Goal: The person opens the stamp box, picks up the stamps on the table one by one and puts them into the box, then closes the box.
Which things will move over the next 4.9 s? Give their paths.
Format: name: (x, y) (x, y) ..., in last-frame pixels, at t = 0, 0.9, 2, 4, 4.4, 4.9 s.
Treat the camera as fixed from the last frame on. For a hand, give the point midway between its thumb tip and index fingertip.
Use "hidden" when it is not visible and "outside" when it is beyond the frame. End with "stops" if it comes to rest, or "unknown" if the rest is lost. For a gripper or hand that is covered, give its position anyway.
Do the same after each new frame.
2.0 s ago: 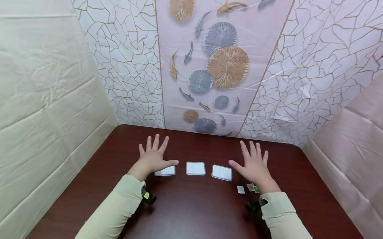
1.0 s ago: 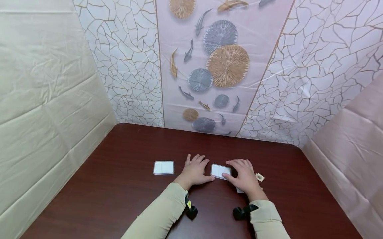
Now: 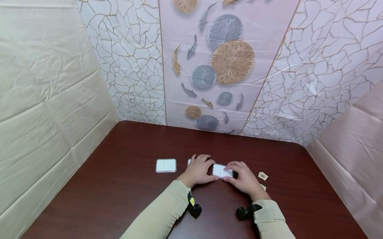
right hand: (227, 173) (229, 172) (231, 167) stops

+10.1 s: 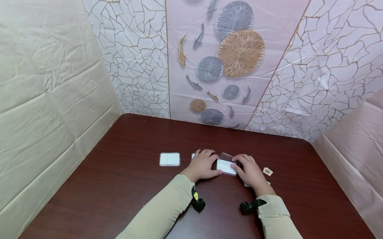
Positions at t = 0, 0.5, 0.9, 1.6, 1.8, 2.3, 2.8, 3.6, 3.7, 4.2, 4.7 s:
clear plastic box lid: (230, 159) (227, 153) stops
clear plastic box lid: hidden hidden hidden (202, 161) (202, 161) (201, 160) (200, 159) (200, 159) (200, 159) (203, 152) (201, 150)
left hand: (224, 164) (223, 164) (223, 164) (214, 160) (203, 157) (197, 159) stops
right hand: (235, 162) (234, 154) (233, 153) (228, 151) (216, 154) (205, 161) (204, 162) (204, 160) (204, 161) (207, 153) (205, 149)

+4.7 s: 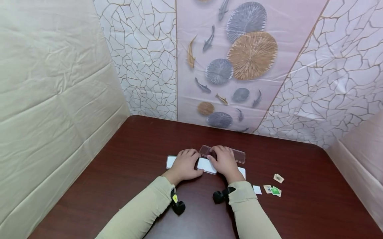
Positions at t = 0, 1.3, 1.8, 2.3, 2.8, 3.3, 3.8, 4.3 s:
clear plastic box lid: (174, 162) (179, 164) (180, 166) (180, 164) (175, 154) (173, 145) (179, 144) (182, 144)
left hand: (205, 163) (189, 164) (190, 166) (190, 164) (184, 154) (183, 144) (188, 143) (189, 141)
right hand: (213, 153) (197, 163) (189, 167) stops

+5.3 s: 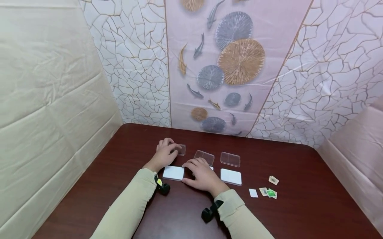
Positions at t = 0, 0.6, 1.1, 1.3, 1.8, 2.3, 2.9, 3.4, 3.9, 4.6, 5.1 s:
cream stamp with brown picture: (274, 181) (274, 181) (274, 181) (274, 181) (274, 181) (273, 179) (273, 178) (273, 178) (275, 174) (233, 170) (227, 173)
left hand: (183, 149) (187, 155) (193, 158) (194, 158) (215, 170) (226, 175) stops
right hand: (186, 172) (190, 171) (196, 165) (203, 164) (235, 163) (271, 170) (273, 175) (275, 176) (277, 169) (236, 166) (229, 171)

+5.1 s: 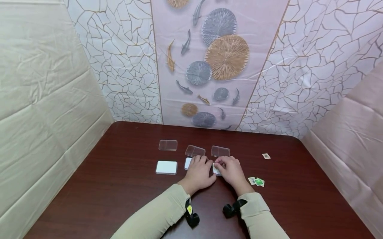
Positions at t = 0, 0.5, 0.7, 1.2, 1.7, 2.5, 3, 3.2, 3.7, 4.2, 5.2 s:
cream stamp with brown picture: (266, 156) (266, 156) (266, 156) hidden hidden (255, 160) (252, 160) (247, 159) (237, 161) (232, 164) (229, 166)
right hand: (219, 163) (218, 165) (221, 160) (257, 155) (263, 154) (257, 157) (255, 156) (251, 155) (241, 156) (235, 160) (232, 160)

